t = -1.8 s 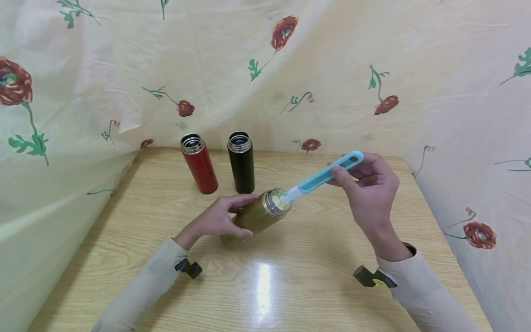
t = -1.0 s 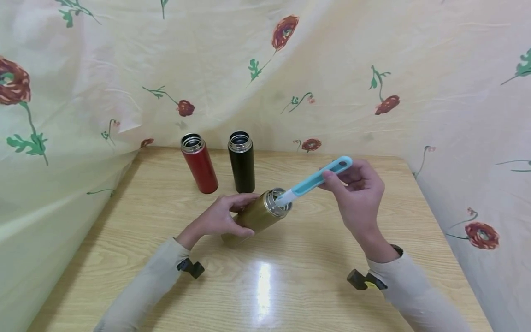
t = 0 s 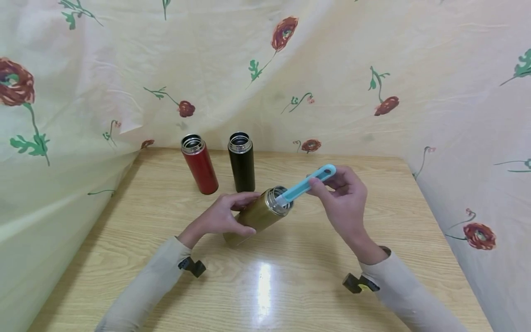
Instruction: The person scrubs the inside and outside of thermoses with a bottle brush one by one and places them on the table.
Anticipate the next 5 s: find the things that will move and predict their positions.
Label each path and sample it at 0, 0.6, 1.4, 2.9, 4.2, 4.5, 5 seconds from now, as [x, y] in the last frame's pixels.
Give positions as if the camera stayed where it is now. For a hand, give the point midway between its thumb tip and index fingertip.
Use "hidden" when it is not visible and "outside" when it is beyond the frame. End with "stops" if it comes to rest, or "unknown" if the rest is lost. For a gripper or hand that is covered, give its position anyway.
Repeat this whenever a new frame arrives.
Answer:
gold thermos: [258, 215] [255, 215] [252, 216] [252, 212] [247, 211] [247, 210] [245, 205]
yellow sponge bottle brush with blue handle: [280, 200] [296, 190] [300, 188] [312, 182] [331, 173] [353, 164] [367, 160]
left hand: [266, 213] [264, 213] [261, 214] [260, 211] [258, 210] [256, 210] [254, 203]
right hand: [325, 177] [341, 164] [347, 163] [374, 151] [405, 141] [438, 134] [459, 131]

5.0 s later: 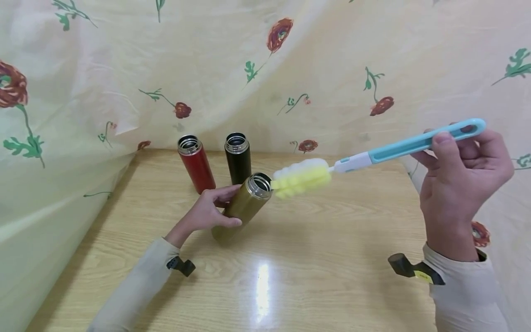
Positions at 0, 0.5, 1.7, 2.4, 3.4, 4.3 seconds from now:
gold thermos: [242, 206] [245, 204] [250, 203] [252, 204] [249, 199] [250, 198]
yellow sponge bottle brush with blue handle: [362, 160] [363, 157] [340, 149] [323, 150] [310, 188] [308, 226]
left hand: [251, 204] [252, 200] [255, 191] stops
right hand: [451, 131] [454, 132] [417, 135] [388, 142] [367, 174] [362, 202]

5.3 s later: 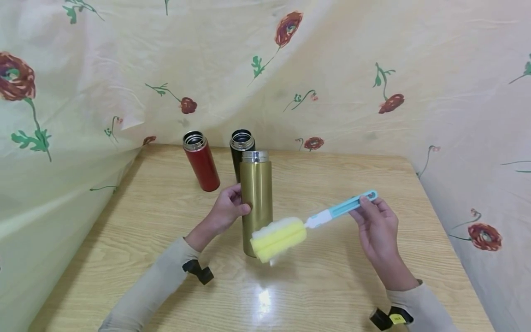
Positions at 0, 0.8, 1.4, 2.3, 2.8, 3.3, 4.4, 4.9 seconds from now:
gold thermos: [257, 203] [259, 202] [262, 206] [260, 209] stops
yellow sponge bottle brush with blue handle: [317, 219] [320, 215] [320, 216] [323, 212] [323, 206] [322, 192] [320, 161] [321, 167]
right hand: [372, 197] [373, 195] [373, 194] [375, 192] [376, 186] [377, 176] [381, 152] [381, 162]

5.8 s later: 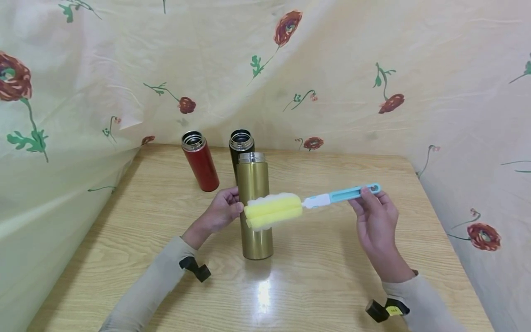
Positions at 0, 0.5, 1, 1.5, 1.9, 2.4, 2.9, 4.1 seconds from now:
yellow sponge bottle brush with blue handle: [315, 201] [315, 225] [316, 233] [317, 229] [316, 229] [315, 228] [316, 226] [319, 222]
right hand: [372, 188] [370, 204] [371, 210] [371, 206] [371, 206] [371, 205] [373, 204] [376, 202]

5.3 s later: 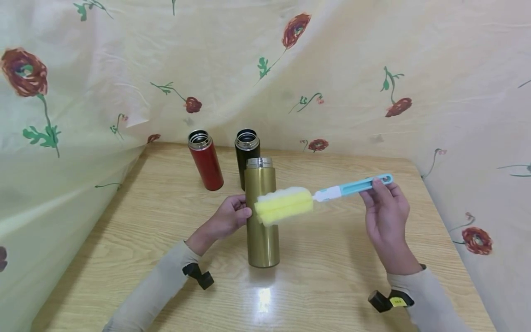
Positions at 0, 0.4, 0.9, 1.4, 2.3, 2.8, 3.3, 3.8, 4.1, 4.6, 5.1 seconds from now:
gold thermos: [262, 213] [262, 214] [263, 214] [263, 213] [260, 206] [259, 205] [257, 204] [258, 209] [258, 208] [257, 202] [254, 193]
yellow sponge bottle brush with blue handle: [326, 194] [322, 175] [321, 163] [321, 173] [321, 210] [321, 227] [318, 237] [318, 225] [319, 211] [324, 195] [327, 212]
left hand: [266, 207] [265, 208] [264, 207] [264, 206] [261, 202] [260, 201] [260, 201] [260, 205] [260, 204] [259, 197] [257, 188]
right hand: [384, 179] [382, 164] [382, 154] [381, 164] [375, 196] [376, 210] [375, 213] [375, 203] [378, 193] [388, 181] [392, 194]

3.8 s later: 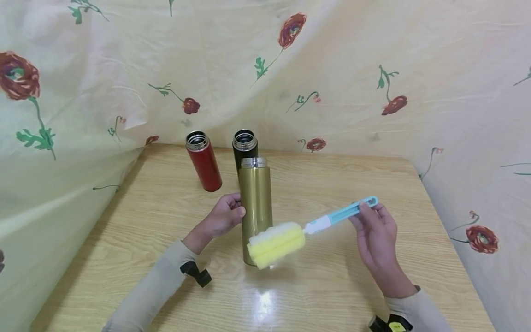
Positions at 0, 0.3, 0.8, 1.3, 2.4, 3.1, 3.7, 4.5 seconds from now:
gold thermos: [256, 210] [256, 209] [255, 203] [252, 194] [248, 190] [247, 187] [247, 183] [245, 182]
yellow sponge bottle brush with blue handle: [316, 225] [316, 212] [321, 195] [325, 212] [308, 240] [315, 240] [313, 234] [319, 234]
left hand: [258, 206] [258, 205] [257, 197] [254, 188] [248, 184] [247, 181] [246, 176] [246, 175]
right hand: [372, 203] [375, 193] [385, 181] [389, 193] [369, 222] [383, 222] [378, 217] [387, 216]

